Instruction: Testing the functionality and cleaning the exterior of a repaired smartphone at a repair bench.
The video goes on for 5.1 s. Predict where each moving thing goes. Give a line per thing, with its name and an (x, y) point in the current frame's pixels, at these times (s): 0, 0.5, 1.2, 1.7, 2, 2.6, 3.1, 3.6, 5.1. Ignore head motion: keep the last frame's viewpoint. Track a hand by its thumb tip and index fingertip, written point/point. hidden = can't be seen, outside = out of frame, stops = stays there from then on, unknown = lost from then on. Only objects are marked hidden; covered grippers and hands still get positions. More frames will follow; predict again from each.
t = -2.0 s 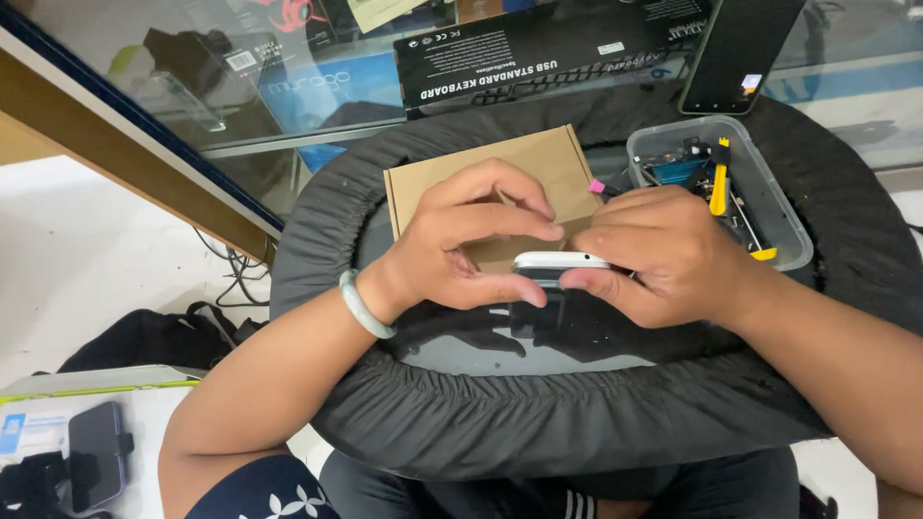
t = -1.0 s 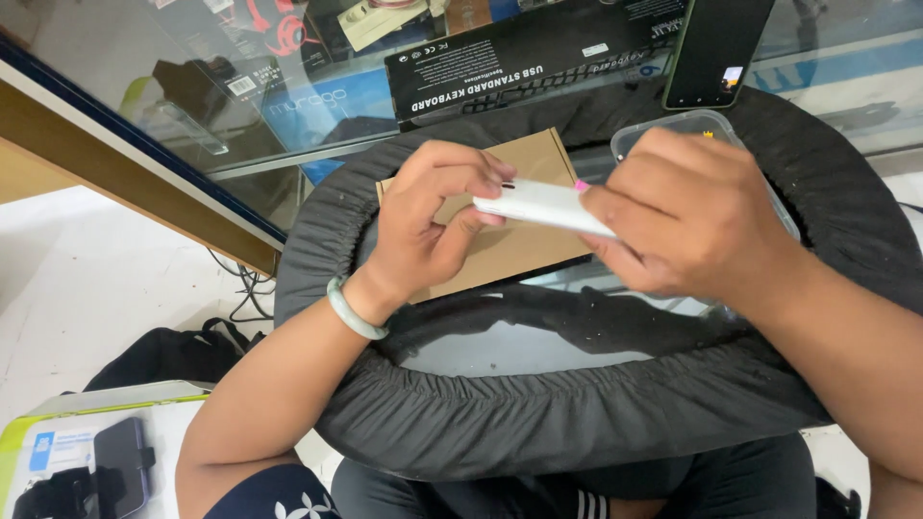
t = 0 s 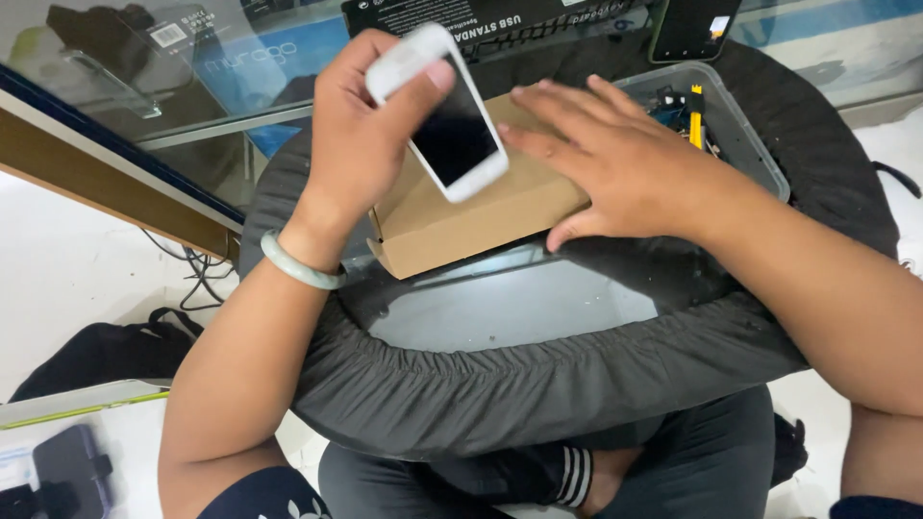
white Samsung smartphone: (440, 115) (517, 275) (554, 285) (536, 260) (529, 257) (517, 180) (512, 164) (503, 160) (521, 181)
brown cardboard box: (483, 195) (469, 145) (469, 150) (482, 160) (498, 154) (497, 138) (491, 136) (489, 147) (493, 145)
left hand: (446, 71)/(415, 84) (537, 287)/(525, 239) (551, 293)/(526, 267) (541, 272)/(530, 238) (535, 261)/(541, 225) (480, 120)/(480, 161) (469, 156)/(475, 138) (473, 163)/(455, 127) (403, 147)/(452, 180)
right hand: (554, 250)/(504, 133) (536, 177)/(534, 136) (542, 164)/(541, 137) (559, 153)/(562, 119) (600, 77)/(623, 22) (647, 39)/(657, 38) (635, 49)/(651, 45) (646, 62)/(653, 62) (641, 68)/(641, 68)

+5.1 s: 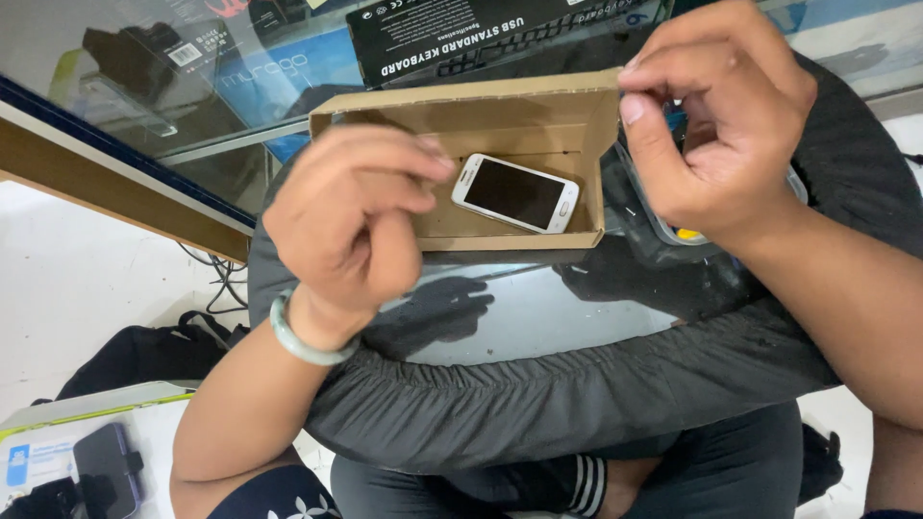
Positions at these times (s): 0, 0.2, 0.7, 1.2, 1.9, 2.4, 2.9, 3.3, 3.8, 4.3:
white Samsung smartphone: (515, 193) (515, 193) (515, 193) (508, 204) (511, 204) (518, 214) (517, 217) (517, 217) (517, 217) (508, 209)
brown cardboard box: (483, 161) (486, 158) (481, 150) (478, 137) stops
tiny metal phone part: hidden (406, 186) (406, 186) (406, 186) hidden hidden (523, 178) (509, 185) (506, 190) (429, 147)
left hand: (380, 173)/(430, 206) (303, 119)/(218, 97) (327, 81)/(345, 16) (373, 64)/(330, 33) (379, 185)/(397, 183) (457, 179)/(447, 159) (513, 184)/(512, 175) (515, 183)/(512, 163) (504, 183)/(502, 183) (451, 141)/(445, 144)
right hand: (633, 80)/(633, 80) (642, 67)/(641, 49) (609, 83)/outside (535, 240)/(521, 220) (560, 242)/(515, 240) (539, 204)/(531, 181) (522, 188)/(536, 187) (530, 178)/(542, 180) (536, 179)/(548, 184) (519, 242)/(511, 184)

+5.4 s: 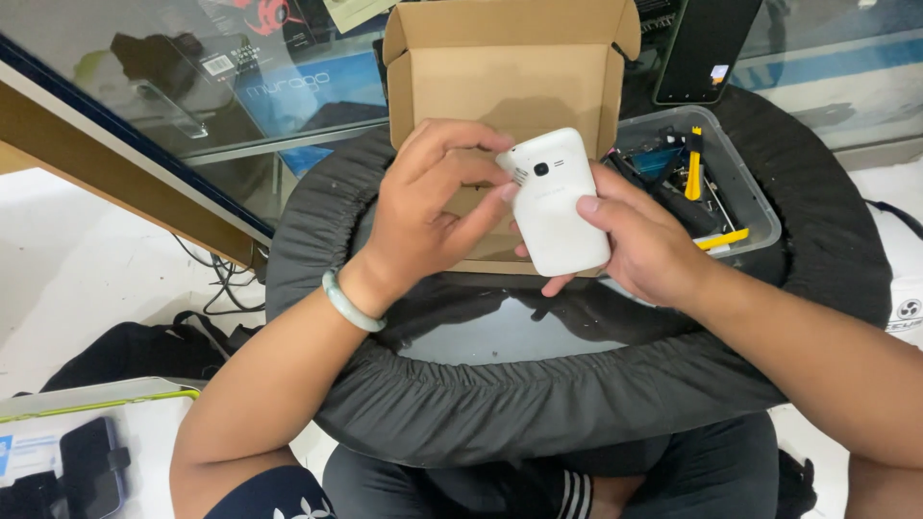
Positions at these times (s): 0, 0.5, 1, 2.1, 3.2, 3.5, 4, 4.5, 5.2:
white Samsung smartphone: (558, 202) (552, 208) (548, 215) (566, 166) (554, 163) (558, 158) stops
tiny metal phone part: (516, 177) (527, 190) (522, 193) (504, 162) (539, 183) (550, 189) (543, 191) stops
left hand: (509, 179)/(502, 182) (523, 194)/(510, 196) (522, 196)/(505, 197) (489, 159)/(498, 156) (537, 191)/(540, 167) (539, 195)/(547, 181) (539, 194)/(545, 179) stops
right hand: (577, 202)/(540, 171) (569, 217)/(535, 178) (561, 228)/(525, 185) (592, 188)/(559, 150) (553, 197)/(528, 191) (557, 194)/(533, 185) (562, 195)/(549, 188) (562, 195)/(552, 188) (562, 203)/(551, 191)

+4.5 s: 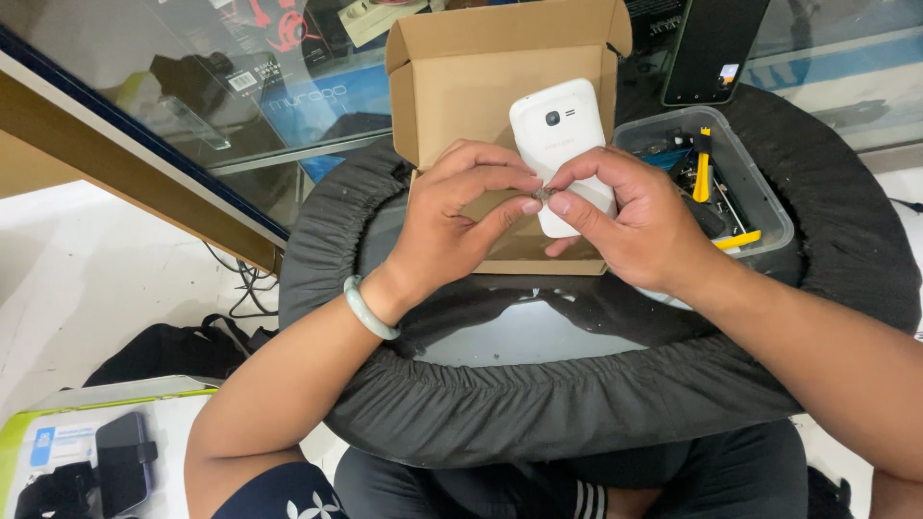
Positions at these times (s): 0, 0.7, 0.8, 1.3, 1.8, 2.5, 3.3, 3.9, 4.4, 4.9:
white Samsung smartphone: (564, 154) (563, 154) (564, 154) (562, 155) (561, 157) (560, 158) (565, 153) (528, 200) (544, 179) (516, 154)
left hand: (535, 199)/(538, 183) (536, 199)/(537, 183) (537, 199)/(540, 185) (541, 209)/(550, 185) (539, 204)/(547, 180) (540, 206)/(542, 189) (528, 197)/(506, 183) (459, 184)/(440, 195) (498, 231)/(469, 201) (466, 148)/(478, 134)
right hand: (563, 197)/(554, 190) (564, 205)/(553, 194) (562, 205)/(552, 192) (558, 208)/(547, 192) (557, 210)/(551, 192) (563, 211)/(552, 195) (577, 187)/(541, 158) (555, 214)/(547, 184) (576, 173)/(583, 180) (530, 211)/(542, 152)

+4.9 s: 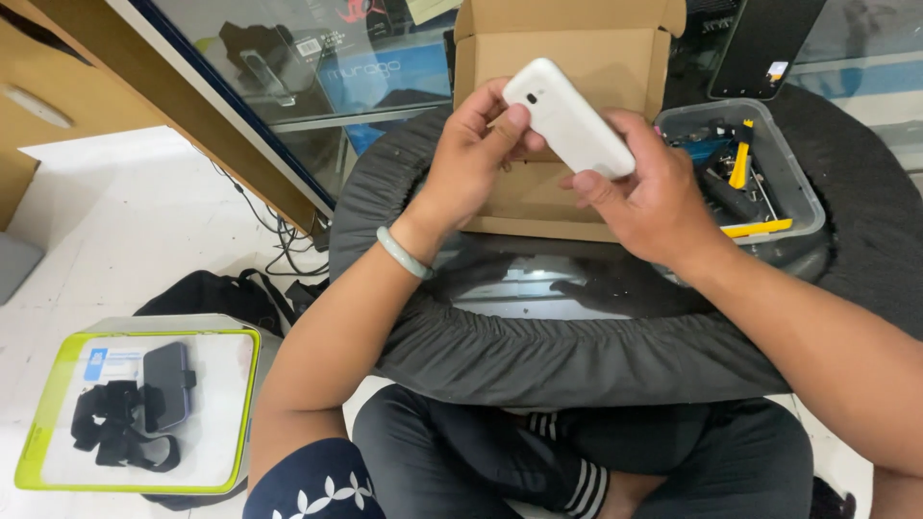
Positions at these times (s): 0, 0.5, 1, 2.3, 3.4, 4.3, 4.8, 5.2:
white Samsung smartphone: (568, 121) (530, 151) (521, 154) (579, 148) (605, 169) stops
left hand: (524, 111)/(534, 101) (487, 91)/(535, 58) (448, 93)/(529, 69) (569, 153)/(573, 177) (579, 194)/(538, 226) (573, 197)/(540, 230) (574, 187)/(544, 225) (574, 188)/(562, 214)
right hand: (575, 173)/(591, 123) (515, 244)/(527, 163) (515, 259)/(518, 192) (598, 173)/(597, 235) (614, 168)/(617, 224) (620, 161)/(622, 226) (620, 160)/(619, 225) (620, 156)/(616, 219)

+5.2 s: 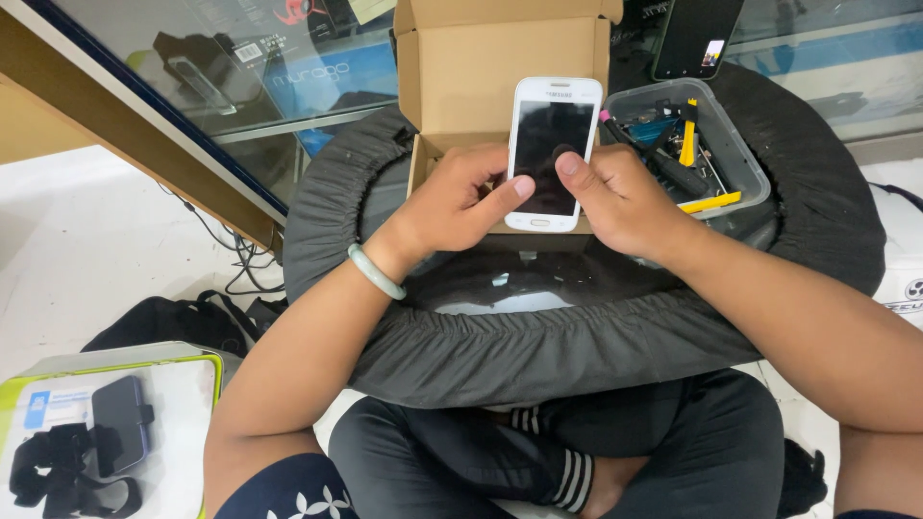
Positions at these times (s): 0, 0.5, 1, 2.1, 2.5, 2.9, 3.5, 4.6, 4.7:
white Samsung smartphone: (552, 154) (551, 168) (564, 114) (550, 103) (537, 88) (555, 106) (516, 150) (473, 120) (471, 121)
brown cardboard box: (502, 131) (502, 131) (502, 131) (502, 131) (502, 131) (502, 131) (502, 131) (505, 155) (505, 156)
left hand: (525, 178)/(517, 205) (520, 172)/(495, 214) (519, 161)/(538, 129) (500, 127)/(504, 99) (490, 120)/(490, 96) (526, 170)/(498, 168) (542, 168)/(536, 132) (484, 119)/(488, 84) (482, 117)/(485, 85)
right hand: (569, 143)/(572, 208) (596, 124)/(565, 163) (622, 92)/(587, 117) (594, 111)/(580, 89) (614, 98)/(622, 38) (569, 139)/(553, 110) (546, 174)/(520, 153) (533, 245)/(529, 235) (544, 222)/(524, 205)

